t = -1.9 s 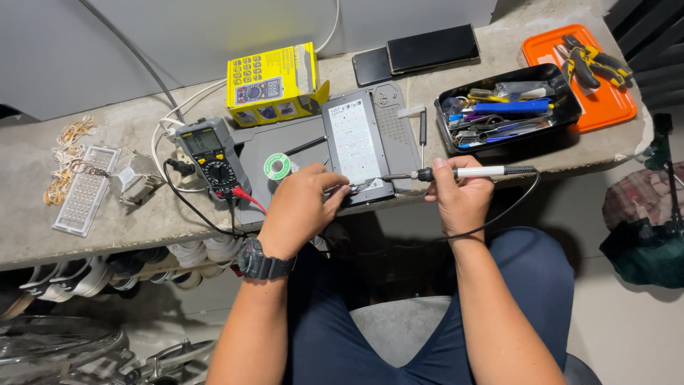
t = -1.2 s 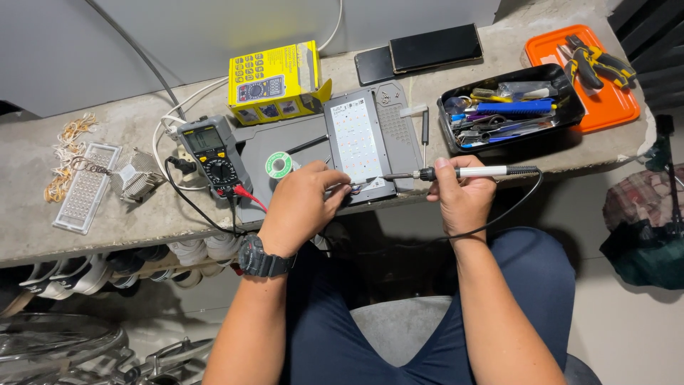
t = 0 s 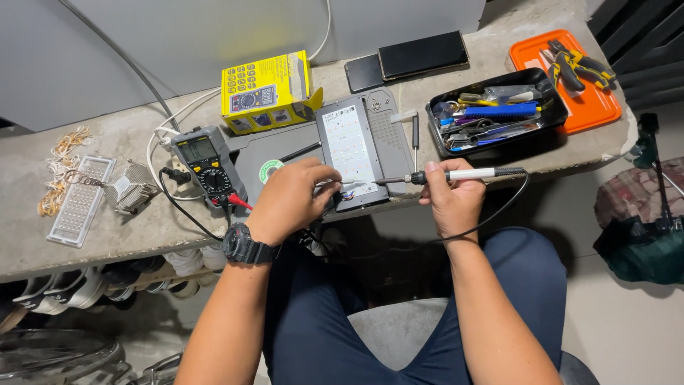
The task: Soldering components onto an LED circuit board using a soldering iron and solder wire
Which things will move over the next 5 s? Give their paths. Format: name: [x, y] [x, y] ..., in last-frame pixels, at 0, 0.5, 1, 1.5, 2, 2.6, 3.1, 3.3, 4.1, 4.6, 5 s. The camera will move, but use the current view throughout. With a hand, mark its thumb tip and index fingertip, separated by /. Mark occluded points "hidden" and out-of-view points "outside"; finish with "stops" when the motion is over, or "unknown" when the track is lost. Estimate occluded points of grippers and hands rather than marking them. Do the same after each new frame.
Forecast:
metal tweezers: [340, 184] [342, 184] [344, 183] [344, 183] [346, 183] [348, 186] [349, 187] stops
left hand: [333, 189]/[337, 183] [337, 186]/[341, 184] [338, 187]/[341, 182] [337, 186]/[341, 182] [338, 188]/[341, 185] [340, 190]/[339, 189] [339, 192]/[339, 192] [340, 193]/[340, 191] [338, 200]/[347, 195] stops

